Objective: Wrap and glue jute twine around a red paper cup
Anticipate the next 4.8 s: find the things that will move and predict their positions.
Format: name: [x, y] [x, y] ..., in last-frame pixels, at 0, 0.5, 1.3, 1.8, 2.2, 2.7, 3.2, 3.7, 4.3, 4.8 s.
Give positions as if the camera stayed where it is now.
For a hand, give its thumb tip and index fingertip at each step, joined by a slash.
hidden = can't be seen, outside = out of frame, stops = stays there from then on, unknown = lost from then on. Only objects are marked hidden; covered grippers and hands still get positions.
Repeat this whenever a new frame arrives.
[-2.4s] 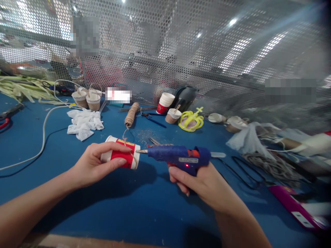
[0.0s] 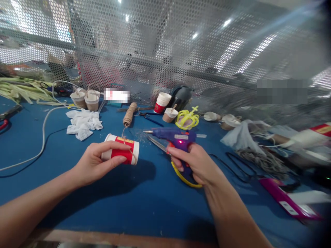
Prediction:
red and white paper cup: [122, 150] [123, 153] [128, 165] [127, 167] [128, 168] [127, 167] [127, 166] [126, 165] [123, 163] [121, 157]
blue hot glue gun: [177, 139] [166, 130] [166, 137] stops
strand of jute twine: [123, 137] [124, 139] [137, 149] [146, 152] [145, 152] [145, 152] [143, 152] [142, 150] [139, 149] [137, 147]
left hand: [122, 157]/[129, 151] [125, 160]/[130, 155] [131, 172]/[137, 165] [131, 166]/[134, 158] [132, 168]/[136, 159] [131, 168]/[135, 159] [130, 167]/[135, 157] [129, 163]/[132, 154] [126, 151]/[127, 147] [123, 146]/[125, 142]
right hand: [167, 146]/[170, 154] [163, 132]/[167, 138] [137, 147]/[135, 149] [145, 140]/[145, 145] [141, 142]/[142, 147] [143, 142]/[144, 147] [140, 145]/[140, 150] [137, 147]/[139, 152] [135, 147]/[138, 154] [137, 145]/[139, 153]

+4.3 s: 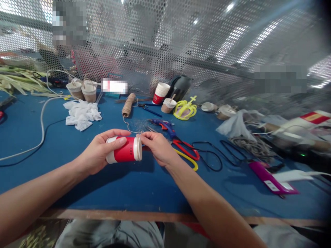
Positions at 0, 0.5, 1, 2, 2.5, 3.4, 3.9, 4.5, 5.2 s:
red and white paper cup: [125, 149] [123, 145] [121, 144] [121, 144] [121, 144] [123, 138] [128, 144] [131, 142] [127, 148]
strand of jute twine: [139, 137] [137, 136] [133, 138] [135, 139] [134, 139] [135, 132] [137, 134] [139, 132] [131, 130]
left hand: [128, 138]/[129, 135] [124, 134]/[126, 131] [123, 135]/[124, 130] [125, 136]/[125, 131] [123, 134]/[125, 128] [125, 134]/[125, 121] [130, 148]/[136, 137] [128, 155]/[135, 134] [132, 149]/[136, 139]
right hand: [135, 135]/[139, 141] [137, 133]/[140, 141] [136, 144]/[137, 148] [139, 141]/[139, 148] [135, 144]/[138, 147] [136, 149]/[140, 149] [146, 129]/[139, 136] [143, 133]/[137, 135] [166, 123]/[168, 127]

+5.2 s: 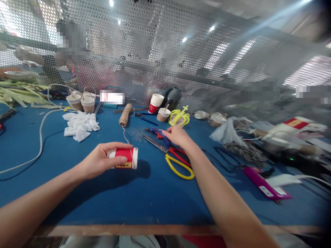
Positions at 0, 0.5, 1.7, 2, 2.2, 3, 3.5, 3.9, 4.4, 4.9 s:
red and white paper cup: [124, 158] [120, 154] [115, 157] [115, 157] [115, 157] [115, 157] [116, 158] [118, 157] [119, 156] [119, 154]
blue hot glue gun: [161, 134] [161, 123] [161, 155] [160, 156] [160, 155] [160, 155] [162, 153] [162, 151] stops
strand of jute twine: [127, 141] [122, 137] [118, 140] [117, 140] [117, 140] [117, 140] [117, 140] [118, 139] stops
left hand: [129, 159]/[132, 149] [125, 148]/[128, 145] [121, 145]/[122, 146] [121, 145]/[122, 145] [121, 144]/[122, 145] [121, 145]/[123, 146] [124, 147]/[124, 147] [124, 148]/[125, 147] stops
right hand: [161, 132]/[164, 135] [162, 133]/[162, 131] [153, 166]/[165, 173] [153, 166]/[164, 172] [153, 165]/[164, 171] [153, 166]/[162, 172] [154, 162]/[162, 169] [154, 160]/[160, 166] [155, 158]/[161, 165] [156, 158]/[164, 168]

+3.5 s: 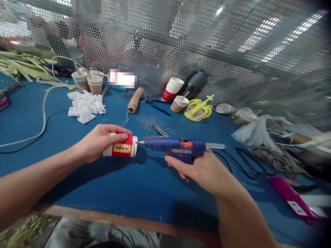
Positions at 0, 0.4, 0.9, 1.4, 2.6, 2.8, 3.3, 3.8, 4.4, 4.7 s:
blue hot glue gun: [177, 147] [178, 146] [179, 144] [179, 144] [181, 145] [181, 147] [179, 150] [182, 145] [183, 143] [180, 141]
right hand: [165, 157]/[174, 166] [166, 155]/[173, 162] [167, 153]/[173, 161] [169, 152]/[177, 166] [168, 152]/[176, 165] [168, 155]/[176, 167] [168, 158]/[183, 174] [168, 153]/[185, 172] [170, 150]/[174, 162] [167, 148]/[170, 158]

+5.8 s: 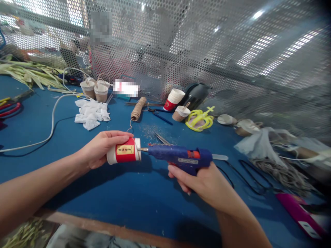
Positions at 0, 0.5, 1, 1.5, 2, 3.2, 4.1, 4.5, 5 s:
red and white paper cup: [125, 150] [124, 150] [126, 152] [126, 151] [129, 150] [128, 148] [128, 160] stops
blue hot glue gun: [182, 156] [183, 158] [183, 155] [184, 157] [187, 151] [177, 128] hidden hidden hidden
strand of jute twine: [128, 132] [128, 132] [129, 133] [129, 132] [133, 133] [132, 132] [145, 143] [149, 145] [148, 147]
left hand: [130, 138]/[133, 137] [128, 136]/[132, 136] [134, 140]/[135, 140] [134, 140]/[135, 139] [135, 145]/[137, 141] [134, 144]/[136, 140] [137, 148]/[134, 147] stops
right hand: [169, 164]/[175, 177] [169, 166]/[176, 178] [170, 162]/[172, 171] [171, 164]/[173, 173] [173, 159]/[174, 169] [176, 131]/[180, 137] [146, 136]/[144, 133] [148, 135]/[148, 132] [146, 138]/[147, 134]

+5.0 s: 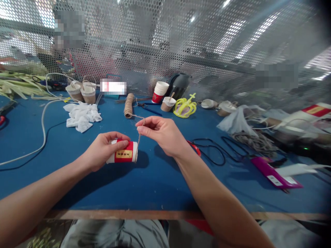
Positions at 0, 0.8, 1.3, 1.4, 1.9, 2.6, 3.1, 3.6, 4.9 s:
red and white paper cup: [123, 152] [122, 150] [125, 155] [126, 155] [127, 155] [128, 153] [128, 151] [125, 149] [130, 141]
strand of jute twine: [139, 137] [140, 138] [140, 139] [140, 139] [141, 140] [141, 139] [140, 136] [135, 132] [142, 132]
left hand: [131, 141]/[128, 141] [129, 140]/[126, 140] [134, 144]/[131, 143] [134, 144]/[131, 143] [135, 146]/[133, 144] [134, 149]/[134, 145] [132, 150]/[134, 144] [130, 135]/[129, 134] [134, 139]/[133, 134]
right hand: [136, 129]/[137, 126] [138, 129]/[139, 127] [137, 131]/[138, 128] [137, 131]/[137, 128] [137, 133]/[138, 131] [137, 136]/[137, 133] [136, 135]/[137, 133] [135, 131]/[136, 131] [143, 136]/[143, 141]

